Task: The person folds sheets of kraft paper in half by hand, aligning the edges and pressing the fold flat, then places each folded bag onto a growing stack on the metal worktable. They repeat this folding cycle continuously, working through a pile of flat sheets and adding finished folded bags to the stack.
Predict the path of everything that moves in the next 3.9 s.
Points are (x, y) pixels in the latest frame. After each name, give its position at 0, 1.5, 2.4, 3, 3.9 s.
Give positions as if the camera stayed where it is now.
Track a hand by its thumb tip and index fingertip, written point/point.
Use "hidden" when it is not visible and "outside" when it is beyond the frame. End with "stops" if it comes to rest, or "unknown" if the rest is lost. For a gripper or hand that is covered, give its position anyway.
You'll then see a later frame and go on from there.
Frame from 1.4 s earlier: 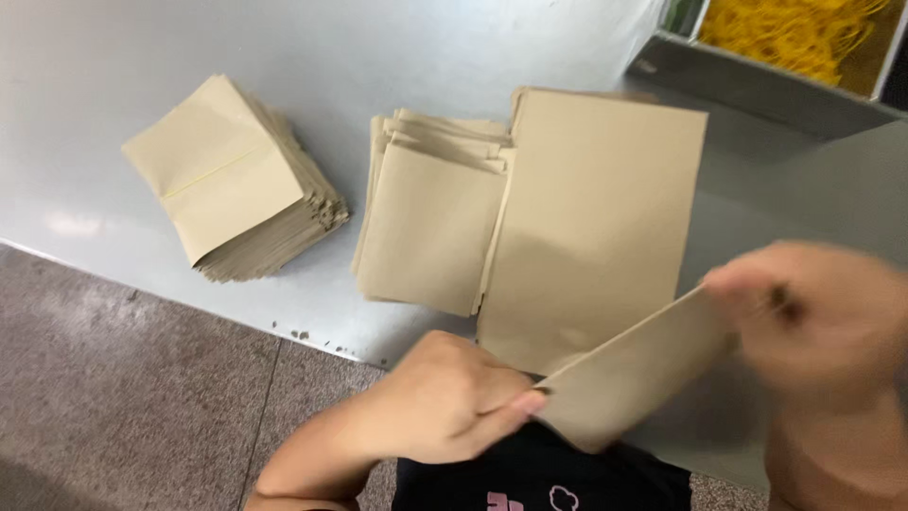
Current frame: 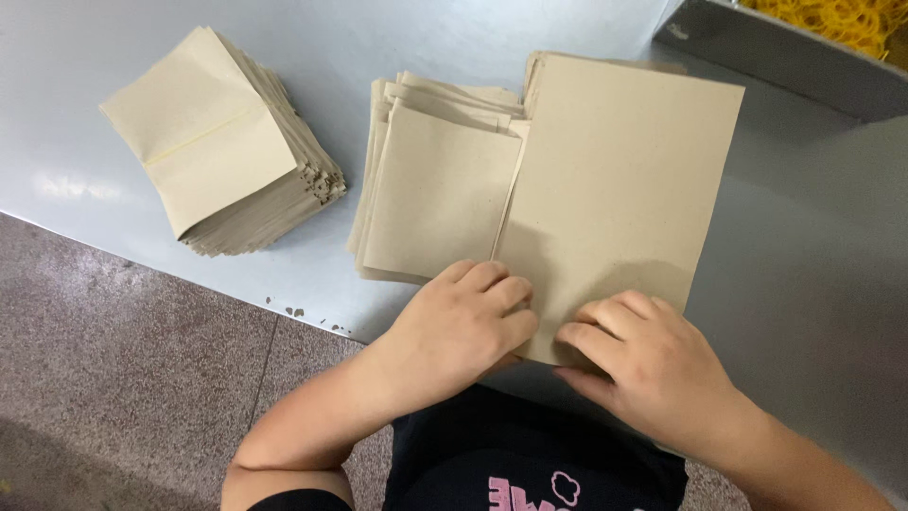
kraft paper sheet: (619, 213) (619, 227) (626, 361) (384, 186) (417, 204)
kraft paper sheet: hidden (631, 180) (631, 180) (631, 180) (600, 214)
left hand: (515, 354)/(518, 329) (582, 270)/(574, 204) (574, 335)/(529, 353) (351, 205)/(277, 138) (499, 365)/(510, 335)
right hand: (565, 375)/(567, 340) (658, 247)/(720, 169) (689, 254)/(691, 261) (569, 352)/(602, 321) (558, 386)/(560, 348)

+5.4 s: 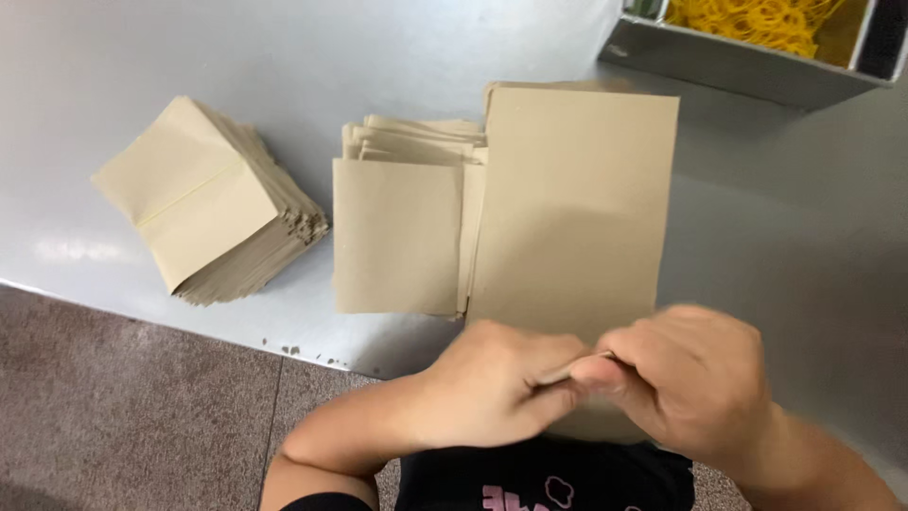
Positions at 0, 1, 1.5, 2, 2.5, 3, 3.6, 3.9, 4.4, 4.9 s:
kraft paper sheet: (593, 397) (413, 232) (406, 222) (406, 222) (406, 222) (406, 222) (406, 222) (406, 222) hidden hidden
kraft paper sheet: (570, 227) (570, 227) (570, 227) (579, 226) (548, 311) (558, 271) (573, 351) (636, 349) (414, 229) (410, 221)
left hand: (571, 385)/(566, 377) (387, 255)/(340, 191) (433, 322)/(407, 222) (518, 355)/(525, 331) (531, 347)/(540, 298) (506, 282)/(504, 271) (576, 367)/(559, 351) (552, 378)/(503, 391) (372, 229)/(322, 168) (521, 371)/(530, 338)
right hand: (592, 370)/(619, 342) (559, 385)/(562, 345) (560, 385)/(555, 342) (565, 373)/(559, 333) (636, 336)/(681, 259) (615, 292)/(617, 260) (610, 334)/(623, 304) (706, 242)/(708, 257) (563, 369)/(585, 320) (561, 376)/(557, 341)

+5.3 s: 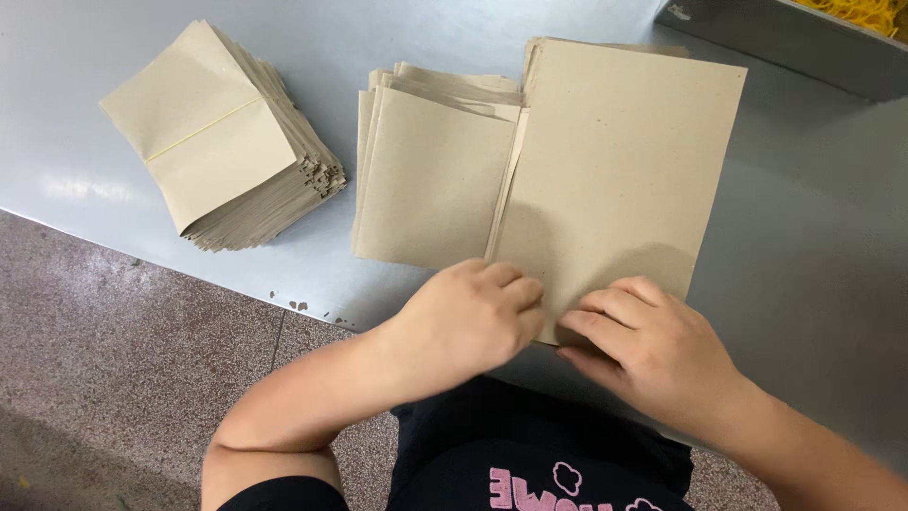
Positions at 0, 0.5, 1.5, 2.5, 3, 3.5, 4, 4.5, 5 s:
kraft paper sheet: (620, 199) (610, 199) (599, 355) (435, 188) (424, 180) stops
kraft paper sheet: hidden hidden (609, 204) (609, 204) (620, 202) (613, 200) (590, 295) (604, 273) (675, 347)
left hand: (516, 343)/(525, 320) (534, 319)/(524, 231) (582, 361)/(570, 358) (388, 194)/(339, 139) (528, 365)/(535, 332) (521, 341)/(526, 321) (562, 333)/(564, 243) (532, 279)/(524, 253) (557, 395)/(534, 383)
right hand: (569, 359)/(568, 322) (584, 343)/(576, 311) (622, 347)/(655, 329) (562, 373)/(571, 317) (566, 366)/(565, 316) (568, 360)/(562, 318) (672, 302)/(700, 264) (657, 280)/(660, 247) (739, 273)/(768, 273)

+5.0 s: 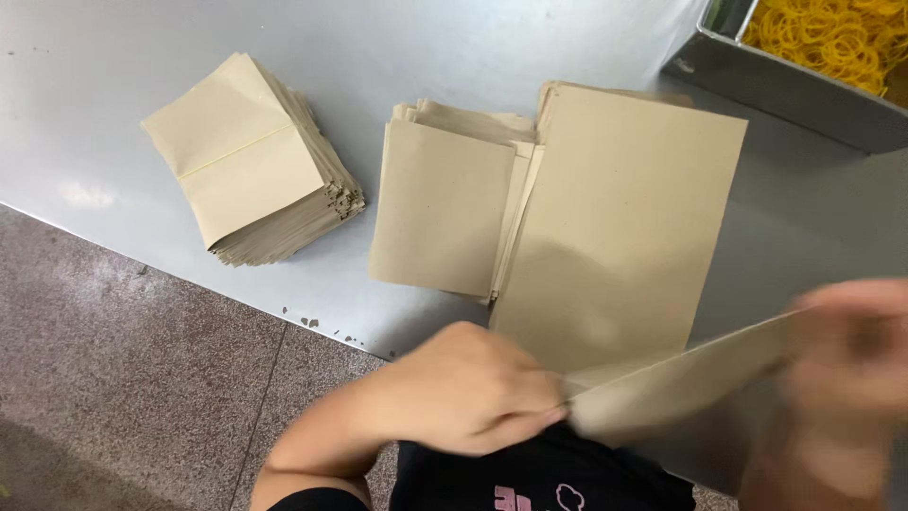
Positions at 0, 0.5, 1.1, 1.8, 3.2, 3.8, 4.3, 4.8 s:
kraft paper sheet: (678, 380) (471, 240) (441, 211) (441, 211) (441, 211) hidden hidden hidden
kraft paper sheet: (621, 241) (621, 241) (624, 239) (617, 241) (655, 376) (433, 221) (438, 215) (438, 215)
kraft paper sheet: hidden hidden hidden hidden (613, 238) (613, 238) (616, 234) (578, 301)
left hand: (561, 424)/(538, 410) (429, 257)/(389, 187) (528, 381)/(542, 339) (525, 377)/(536, 349) (562, 390)/(519, 389) (398, 224)/(349, 162) (526, 393)/(547, 358) (558, 393)/(572, 264)
right hand: (741, 310)/(769, 311) (595, 377)/(643, 329) (566, 385)/(570, 351) (565, 386)/(563, 351) (721, 274)/(712, 288) (559, 392)/(576, 343) (566, 391)/(574, 353) (669, 373)/(670, 361)

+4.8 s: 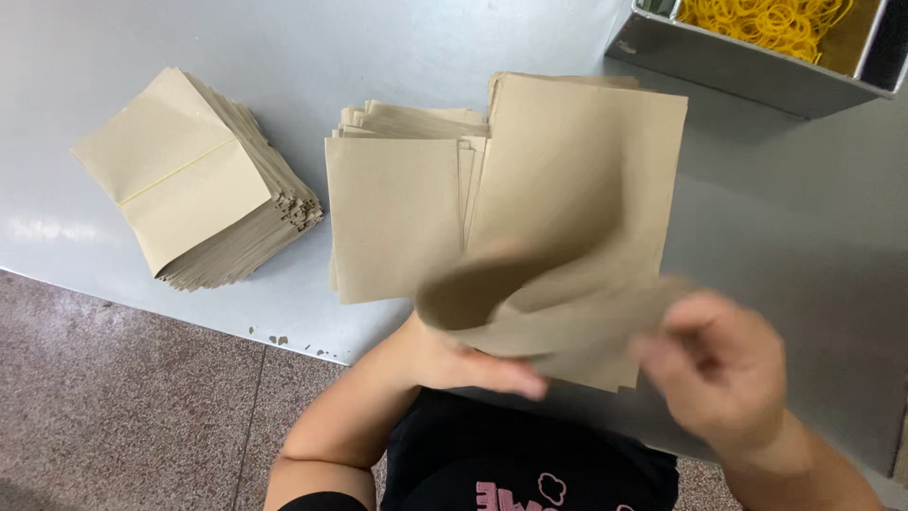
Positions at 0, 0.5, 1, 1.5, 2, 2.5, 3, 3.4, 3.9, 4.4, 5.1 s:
kraft paper sheet: (546, 291) (585, 288) (640, 359) (393, 225) (406, 213) stops
kraft paper sheet: hidden (579, 225) (579, 225) (579, 225) (579, 223) (597, 214) (584, 215) (583, 216) (605, 310) (593, 294) (588, 376)
left hand: (534, 385)/(536, 255) (529, 300)/(530, 268) (538, 442)/(476, 433) (337, 232)/(285, 184) (433, 263)/(397, 192) (512, 369)/(523, 338) (506, 373)/(503, 336) (490, 375)/(506, 344) (551, 347)/(550, 281) (542, 309)/(522, 265) (500, 416)/(488, 398)
right hand: (642, 352)/(641, 340) (628, 279)/(629, 245) (742, 251)/(733, 276) (543, 382)/(576, 337) (548, 363)/(545, 333) (550, 380)/(548, 339) (559, 394)/(545, 343) (560, 372)/(537, 326) (647, 346)/(688, 300) (642, 292)/(635, 267) (689, 306)/(693, 319)

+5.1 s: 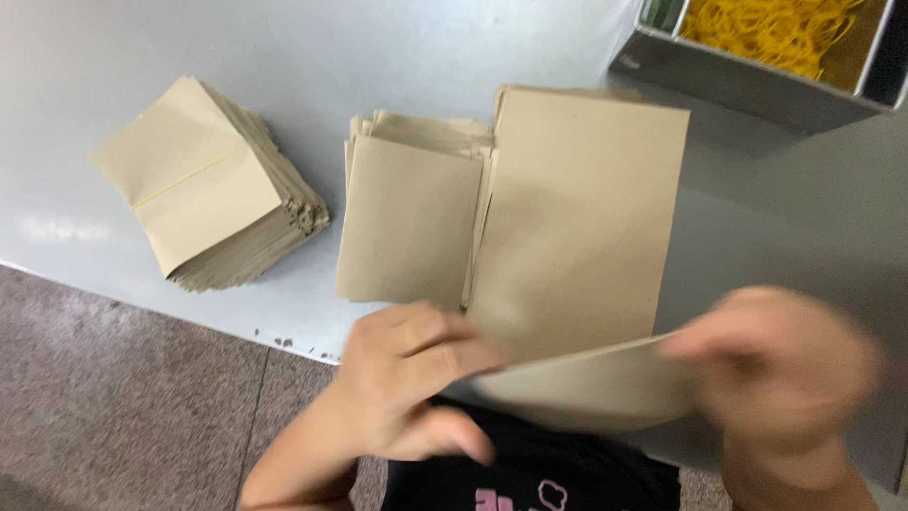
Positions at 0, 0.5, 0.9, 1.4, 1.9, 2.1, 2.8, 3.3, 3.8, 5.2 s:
kraft paper sheet: (589, 383) (404, 213) (419, 213) (419, 213) (419, 213) (419, 213) hidden hidden hidden hidden
kraft paper sheet: (577, 231) (577, 231) (582, 232) (564, 275) (576, 333) (594, 408) (418, 231) (421, 221) stops
left hand: (501, 421)/(490, 403) (366, 225)/(304, 161) (409, 257)/(374, 206) (545, 308)/(548, 257) (538, 338)/(531, 321) (576, 414)/(534, 408) (373, 231)/(316, 164) (511, 388)/(531, 341) (506, 373)/(508, 349) (491, 361)/(497, 334)
right hand: (691, 315)/(695, 328) (543, 399)/(551, 353) (569, 370)/(571, 360) (661, 302)/(698, 247) (621, 342)/(640, 295) (630, 358)/(639, 354) (531, 392)/(544, 341) (550, 384)/(550, 349) stops

